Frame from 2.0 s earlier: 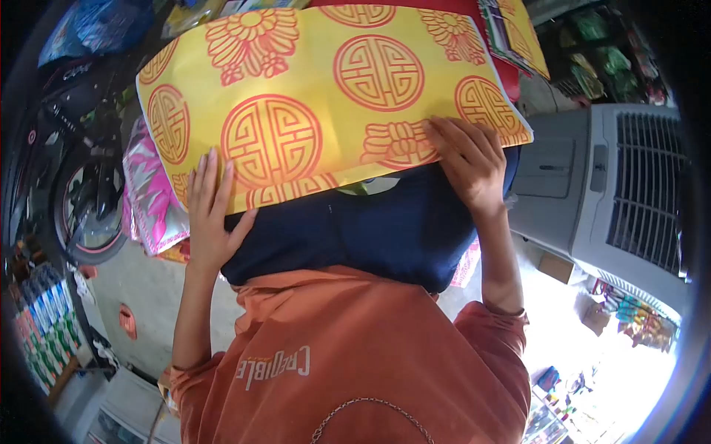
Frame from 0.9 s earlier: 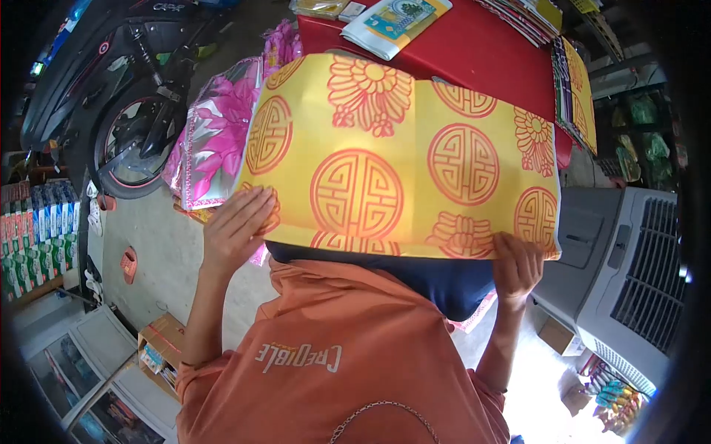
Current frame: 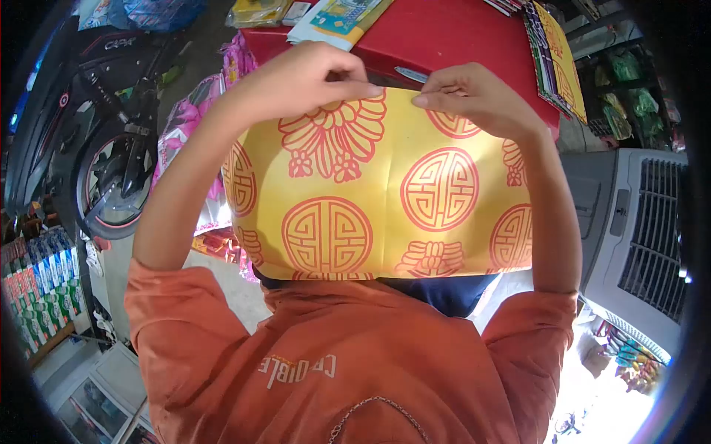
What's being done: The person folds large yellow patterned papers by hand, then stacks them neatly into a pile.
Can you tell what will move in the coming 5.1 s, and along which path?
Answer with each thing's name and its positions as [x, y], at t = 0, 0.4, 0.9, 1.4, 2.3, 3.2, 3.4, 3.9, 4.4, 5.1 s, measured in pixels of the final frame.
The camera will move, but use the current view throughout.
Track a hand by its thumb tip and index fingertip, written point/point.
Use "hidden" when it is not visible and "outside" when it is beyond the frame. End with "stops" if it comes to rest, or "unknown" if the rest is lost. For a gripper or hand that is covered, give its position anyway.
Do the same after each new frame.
large yellow paper with red patterns: [383, 186] [411, 176] [417, 171] [380, 177] [488, 139] outside outside outside outside outside
left hand: [370, 98]/[351, 95] [271, 104]/[264, 105] [208, 96]/[213, 92] [184, 63]/[192, 61] unknown
right hand: [418, 105]/[424, 108] [518, 113]/[518, 115] [572, 134]/[571, 134] [562, 194]/[561, 184] unknown

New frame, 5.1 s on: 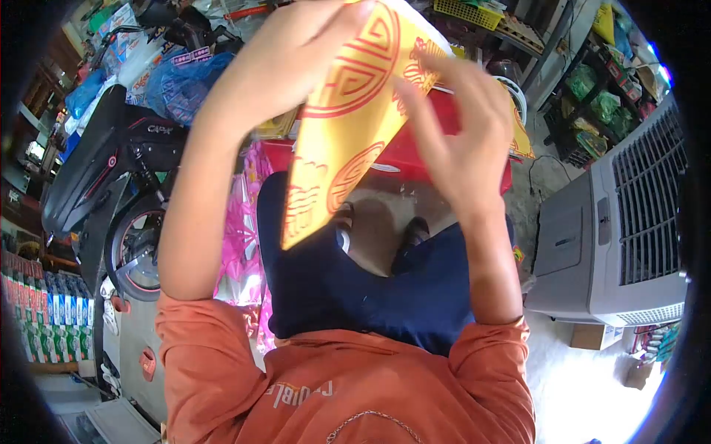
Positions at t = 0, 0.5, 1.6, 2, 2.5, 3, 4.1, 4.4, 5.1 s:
large yellow paper with red patterns: [355, 111] [372, 95] [418, 123] [420, 136] [431, 136] [430, 136] [419, 140] stops
left hand: [375, 4]/[370, 33] [254, 4]/[274, 1] [384, 62]/[377, 40] [429, 116]/[435, 97] [390, 112]/[387, 92] [392, 107]/[388, 88] [426, 117]/[421, 94] stops
right hand: [397, 90]/[433, 63] [476, 78]/[461, 72] [467, 82]/[469, 90] [461, 94]/[473, 106] [479, 99]/[489, 109] [477, 103]/[488, 114] [463, 110]/[474, 114] [441, 103]/[454, 88] [447, 127]/[458, 112]

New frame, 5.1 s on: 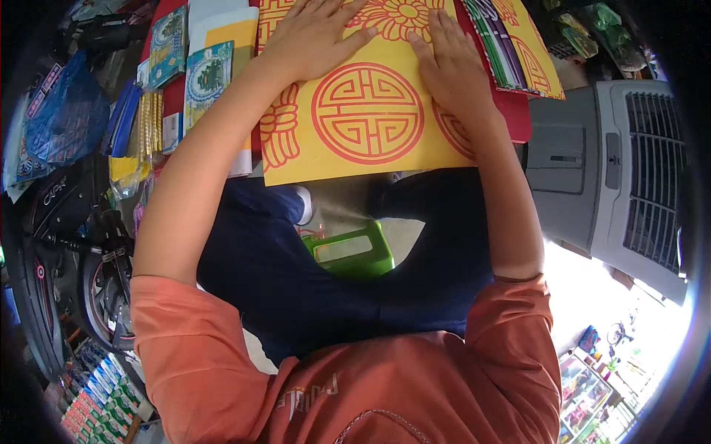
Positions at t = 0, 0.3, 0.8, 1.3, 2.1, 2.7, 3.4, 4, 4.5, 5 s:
large yellow paper with red patterns: [369, 69] [367, 68] [371, 68] [367, 68] [368, 72] [391, 74] [384, 72] [399, 85] [584, 246] [595, 215]
right hand: [416, 44]/[431, 15] [402, 24]/[421, 0] [415, 40]/[431, 13] [420, 44]/[444, 18] [506, 161]/[521, 142] [491, 128]/[463, 139] [480, 146]/[462, 149] [531, 149]/[513, 153] unknown

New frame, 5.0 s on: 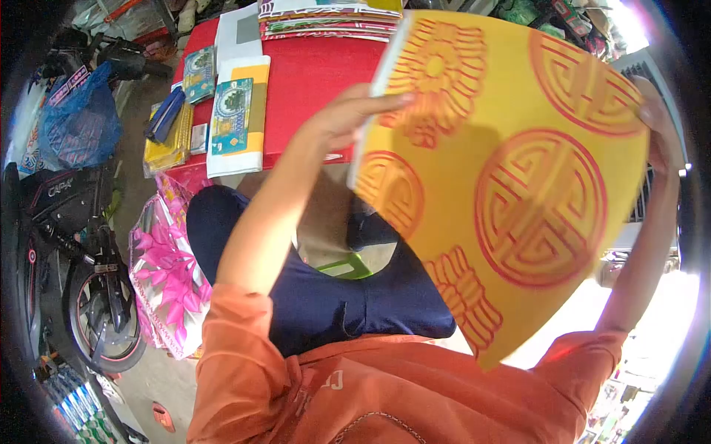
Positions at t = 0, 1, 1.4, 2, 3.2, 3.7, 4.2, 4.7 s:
large yellow paper with red patterns: [511, 155] [302, 117] [303, 117] [305, 118] [292, 126] [299, 124] stops
stack of folded yellow, purple and green papers: [456, 83] [452, 78] [448, 74] [440, 67] [447, 73] stops
left hand: [411, 100]/[415, 99] [241, 99]/[239, 99] [245, 102]/[243, 103] [246, 104]/[245, 104] [248, 110]/[246, 108] [245, 109]/[246, 110] stops
right hand: [623, 96]/[600, 82] [478, 67]/[465, 78] [464, 70]/[459, 79] [446, 47]/[461, 34] [305, 74]/[307, 52] [335, 51]/[344, 36] [282, 103]/[283, 73] [351, 74]/[358, 55]

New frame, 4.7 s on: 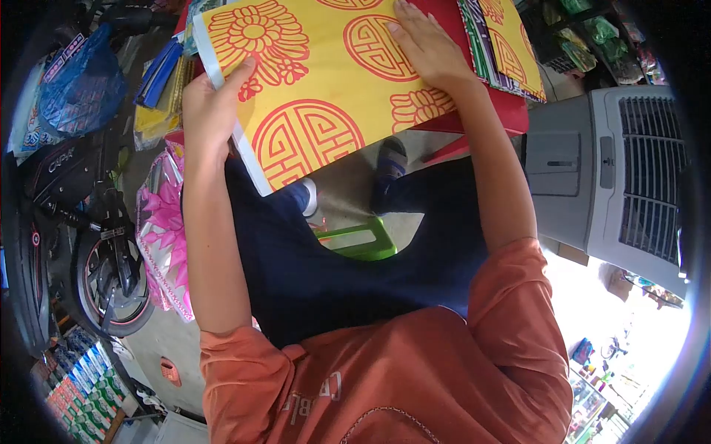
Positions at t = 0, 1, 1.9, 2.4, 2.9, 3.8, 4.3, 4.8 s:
large yellow paper with red patterns: [322, 75] [325, 77] [379, 58] [428, 20] [407, 43] [398, 39] [390, 40] [383, 57]
left hand: [251, 61]/[252, 59] [251, 61]/[247, 56] outside outside outside outside outside [305, 11]/outside
right hand: [396, 25]/[404, 3] [412, 77]/[416, 39] unknown

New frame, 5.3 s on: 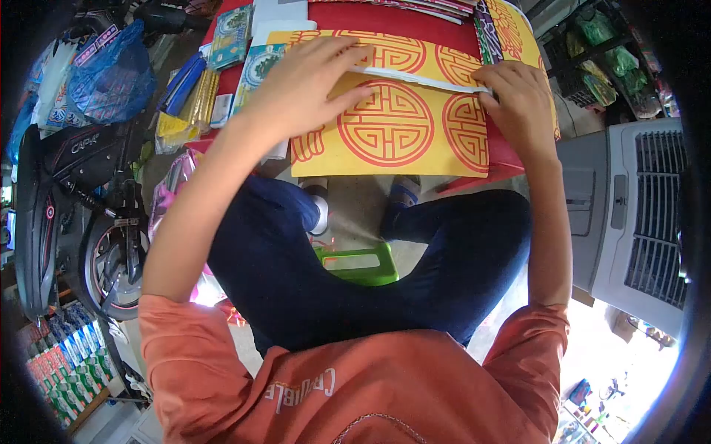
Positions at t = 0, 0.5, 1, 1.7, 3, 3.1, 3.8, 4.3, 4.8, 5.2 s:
left hand: [365, 90]/[367, 49] [387, 110]/[374, 64] [389, 110]/[374, 55] [392, 110]/[373, 56] [388, 116]/[371, 66] stops
right hand: [487, 92]/[481, 71] [393, 76]/[390, 37] [412, 79]/[381, 42] [417, 90]/[384, 56] [427, 92]/[395, 64] [429, 92]/[397, 63] [420, 103]/[400, 62] [421, 92]/[401, 62] [383, 95]/[392, 58] [417, 79]/[443, 52]

